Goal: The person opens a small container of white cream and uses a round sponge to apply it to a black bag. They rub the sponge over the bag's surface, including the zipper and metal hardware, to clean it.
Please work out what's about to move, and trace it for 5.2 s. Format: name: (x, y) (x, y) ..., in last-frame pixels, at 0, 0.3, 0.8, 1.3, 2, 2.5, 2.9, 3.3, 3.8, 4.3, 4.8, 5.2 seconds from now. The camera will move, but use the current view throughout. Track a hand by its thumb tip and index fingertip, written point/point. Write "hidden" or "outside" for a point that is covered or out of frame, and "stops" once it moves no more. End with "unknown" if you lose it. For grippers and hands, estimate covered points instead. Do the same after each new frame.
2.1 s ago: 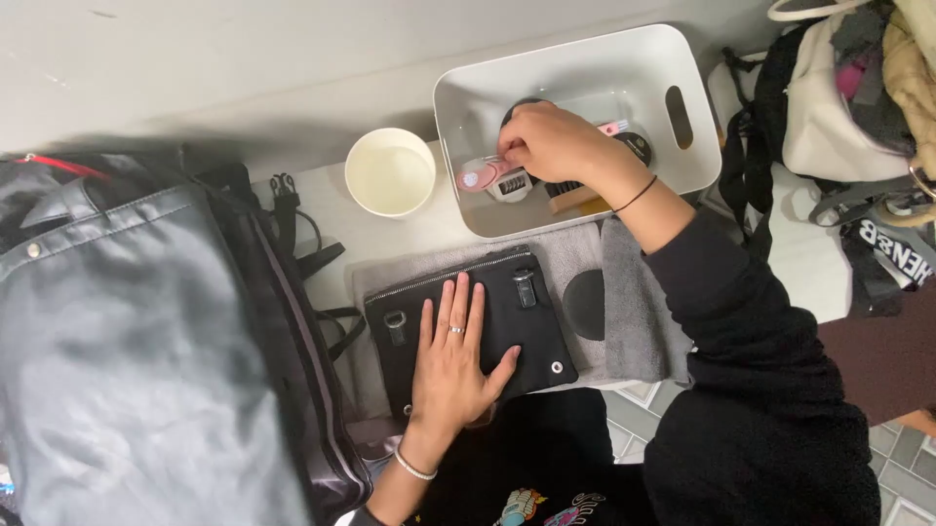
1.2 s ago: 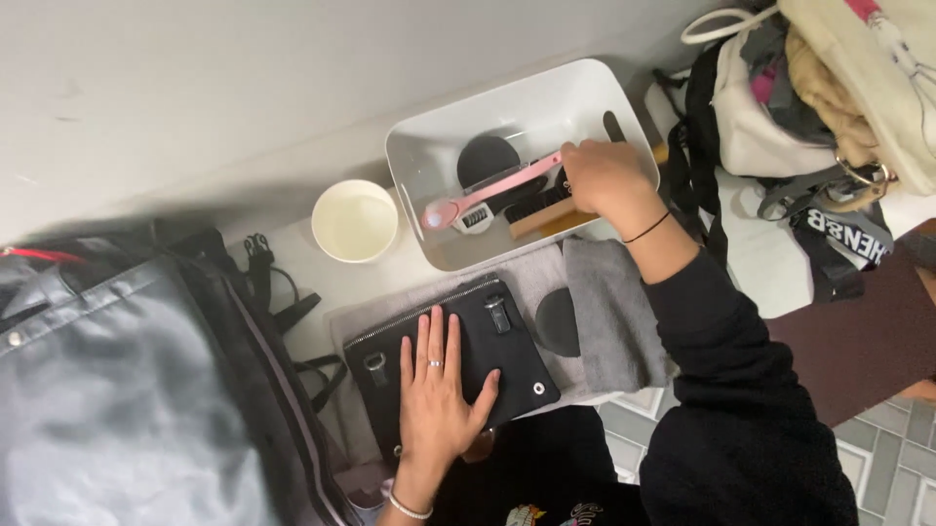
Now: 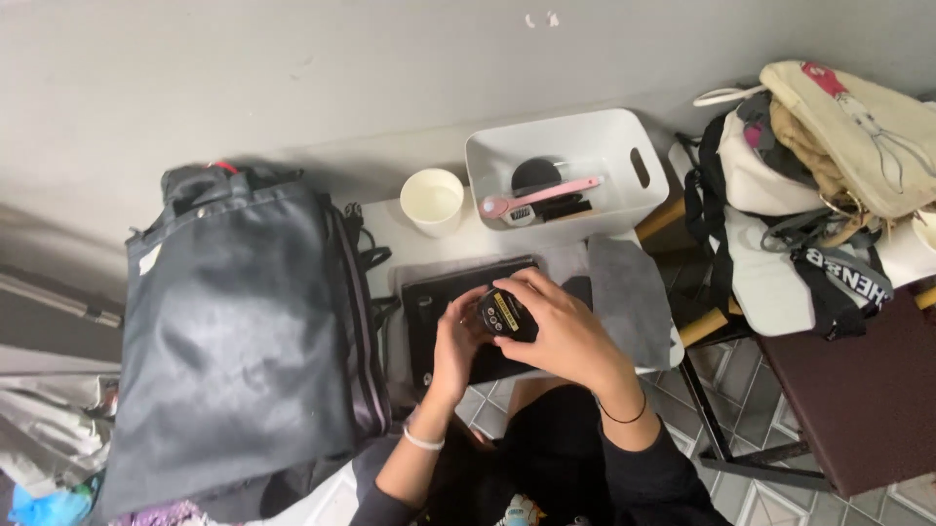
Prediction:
small jar of white cream: (493, 316) (482, 320) (466, 310) (473, 325) (483, 353) (483, 362) (478, 354) (489, 340) (502, 320) (498, 315) (488, 314) (477, 312)
black jar lid with gold label: (503, 313) (476, 314) (475, 306) (488, 323) (491, 353) (489, 361) (482, 351) (496, 337) (511, 318) (509, 313) (510, 322) (541, 311)
left hand: (451, 302)/(487, 285) (453, 274)/(488, 275) (452, 311)/(467, 269) (455, 331)/(487, 300) (477, 331)/(482, 333) (485, 360)/(481, 337) (467, 319)/(483, 339) (496, 309)/(505, 317) (486, 297)/(516, 290) (480, 296)/(509, 286) (465, 293)/(504, 291) (440, 294)/(500, 286)
right hand: (501, 341)/(494, 286) (471, 344)/(475, 283) (484, 328)/(492, 285) (469, 319)/(481, 297) (472, 351)/(485, 338) (469, 359)/(487, 354) (463, 361)/(475, 319) (489, 364)/(487, 308) (498, 345)/(504, 290) (485, 346)/(524, 259) (505, 342)/(496, 298) (527, 339)/(563, 283)

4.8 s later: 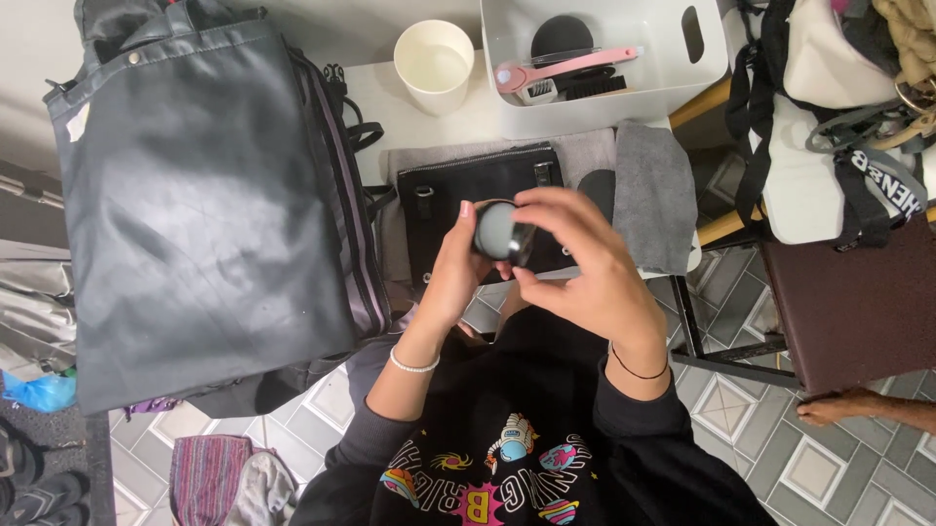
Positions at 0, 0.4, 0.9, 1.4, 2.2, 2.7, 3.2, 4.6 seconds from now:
small jar of white cream: (496, 231) (484, 229) (503, 248) (522, 251) (507, 213) (506, 222) stops
black jar lid with gold label: (524, 241) (558, 226) (640, 182) (590, 157) (582, 160) stops
round dark gray sponge: (598, 193) (598, 193) (598, 193) (598, 193) (598, 193) (606, 187) (592, 168) (534, 228)
left hand: (468, 207)/(513, 204) (439, 208)/(509, 198) (496, 279)/(499, 220) (528, 293)/(512, 225) (520, 252)/(494, 198) (520, 259)/(492, 206) (517, 262)/(486, 207) (526, 258)/(494, 194)
right hand: (517, 264)/(509, 212) (541, 260)/(587, 193) (623, 202)/(666, 156) (575, 171)/(602, 147) (599, 183)/(577, 171) (605, 203)/(605, 189) (612, 154)/(612, 142) (537, 223)/(523, 210)

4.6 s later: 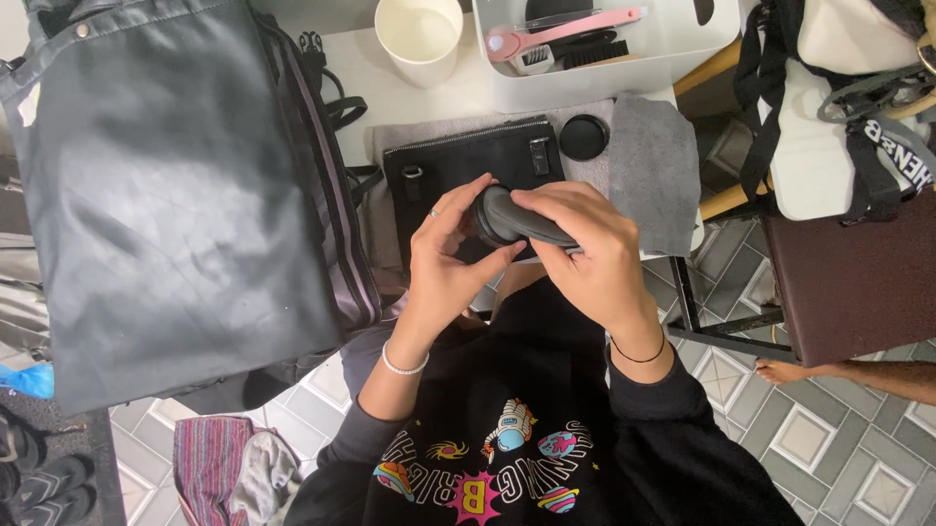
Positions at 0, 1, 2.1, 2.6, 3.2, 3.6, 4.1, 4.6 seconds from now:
small jar of white cream: (494, 216) (495, 215) (456, 123) (578, 179) (590, 133) stops
round dark gray sponge: (529, 221) (551, 204) (613, 207) (679, 217) (678, 215) (557, 196) (485, 212) (473, 182)
left hand: (522, 246)/(487, 178) (519, 246)/(481, 177) (475, 142)/(434, 100) (584, 209)/(574, 154) (592, 163)/(581, 100) (444, 184)/(448, 155) (428, 197)/(441, 158) (427, 197)/(442, 156)
right hand: (532, 211)/(518, 197) (534, 198)/(531, 181) (599, 210)/(614, 188) (672, 217)/(678, 204) (676, 216)/(683, 198) (555, 191)/(551, 169) (496, 216)/(475, 207) (488, 181)/(467, 170)

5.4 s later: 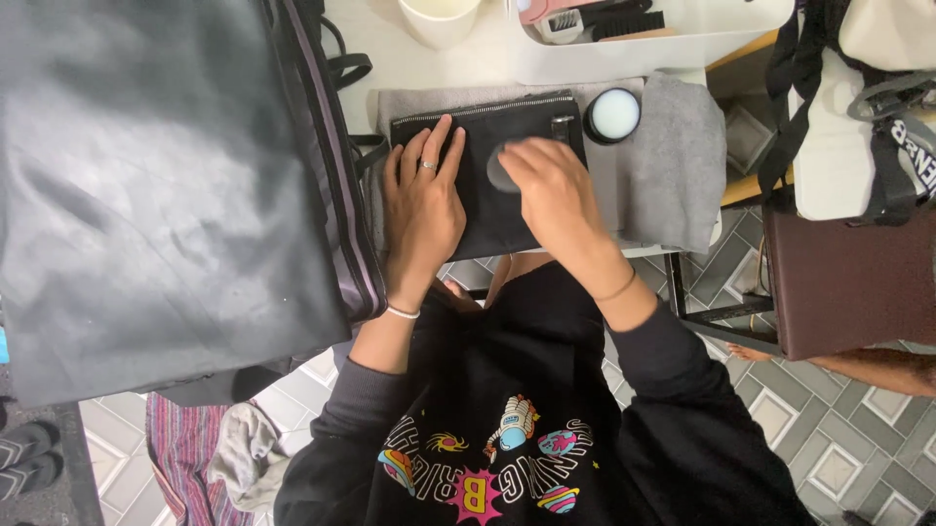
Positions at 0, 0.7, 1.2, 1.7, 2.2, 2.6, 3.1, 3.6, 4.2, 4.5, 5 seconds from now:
round dark gray sponge: (507, 168) (487, 193) (482, 166) (489, 223) (479, 239) (511, 173) (504, 172) (501, 214) (491, 214) (478, 153) (500, 178)
left hand: (441, 178)/(461, 132) (433, 175)/(450, 130) (429, 169)/(440, 126) (427, 171)/(440, 127) (427, 170)/(440, 125) (473, 169)/(444, 122) (439, 167)/(443, 122) (443, 167)/(445, 121) (440, 172)/(444, 126) (436, 172)/(441, 125) (449, 168)/(450, 125)
right hand: (519, 169)/(502, 160) (493, 192)/(480, 180) (493, 168)/(476, 149) (512, 218)/(481, 214) (492, 247)/(476, 239) (516, 174)/(502, 161) (520, 176)/(497, 155) (527, 213)/(492, 204) (517, 214)/(483, 209) (497, 157)/(472, 134) (532, 178)/(488, 161)

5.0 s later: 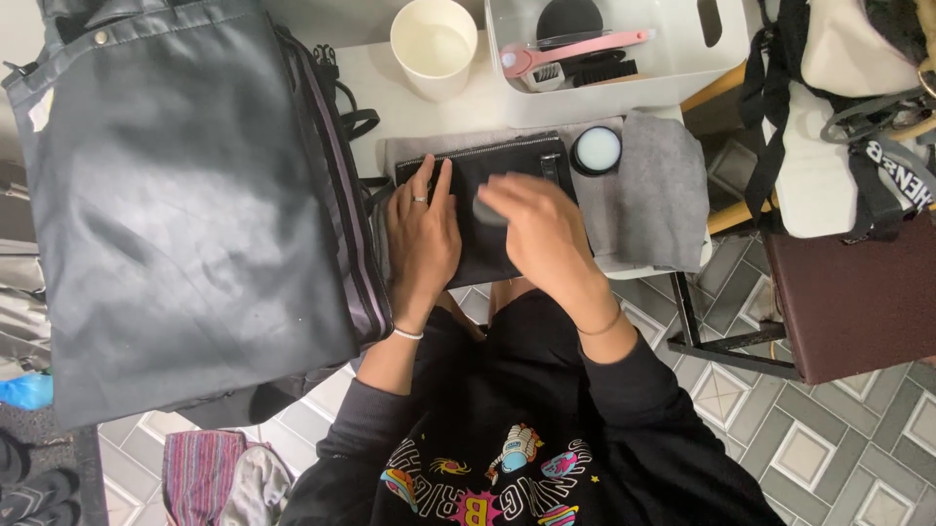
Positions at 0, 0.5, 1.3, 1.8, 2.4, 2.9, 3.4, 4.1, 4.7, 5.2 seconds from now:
round dark gray sponge: (491, 206) (525, 267) (489, 218) (487, 203) (461, 181) (493, 309) (489, 303) (551, 263) (627, 156) (645, 139)
left hand: (447, 201)/(446, 163) (458, 199)/(448, 166) (438, 206)/(428, 163) (442, 209)/(424, 167) (420, 205)/(416, 160) (420, 206)/(419, 163) (419, 208)/(421, 169) (453, 205)/(470, 163) (451, 200)/(469, 159) (581, 190)/(560, 127)
right hand: (520, 205)/(481, 192) (554, 265)/(513, 263) (514, 220)/(481, 209) (492, 203)/(480, 190) (486, 186)/(451, 170) (523, 299)/(477, 301) (523, 301)/(474, 301) (570, 268)/(537, 249) (647, 167)/(613, 141) (643, 144)/(630, 117)

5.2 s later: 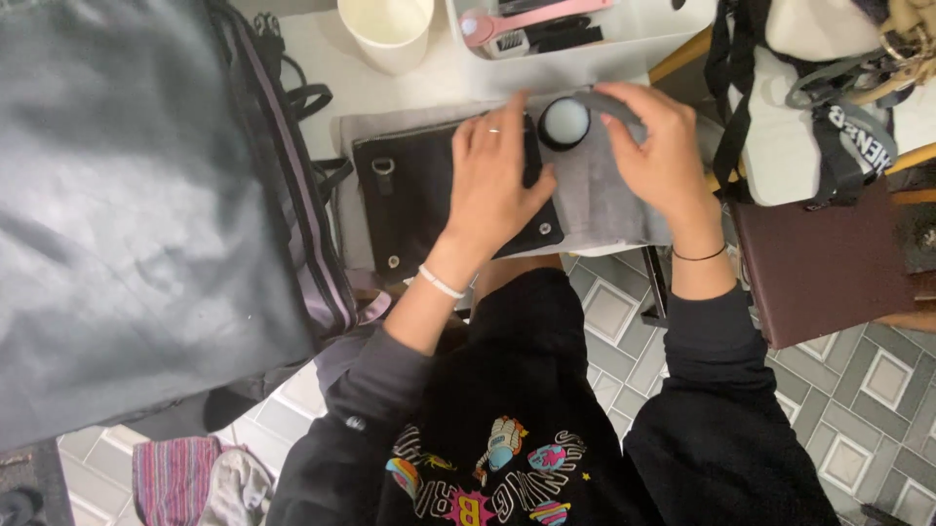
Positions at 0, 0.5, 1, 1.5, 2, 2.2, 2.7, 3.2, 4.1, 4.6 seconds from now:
round dark gray sponge: (610, 108) (578, 118) (576, 120) (630, 111) (524, 187) (518, 209) (528, 193) (544, 218) (505, 246) (502, 251)
left hand: (548, 165)/(522, 98) (572, 151)/(527, 79) (564, 156)/(535, 99) (566, 150)/(538, 96) (466, 166)/(491, 135) (457, 164)/(488, 135) (447, 169)/(486, 138) (446, 169)/(486, 140) (455, 172)/(489, 146) (456, 170)/(488, 144)
right hand: (609, 114)/(594, 85) (617, 123)/(570, 111) (607, 121)/(566, 114) (636, 114)/(632, 83) (550, 188)/(513, 170) (517, 215)/(500, 200) (543, 198)/(521, 178) (569, 220)/(536, 207) (514, 249)/(494, 238) (512, 257)/(494, 241)

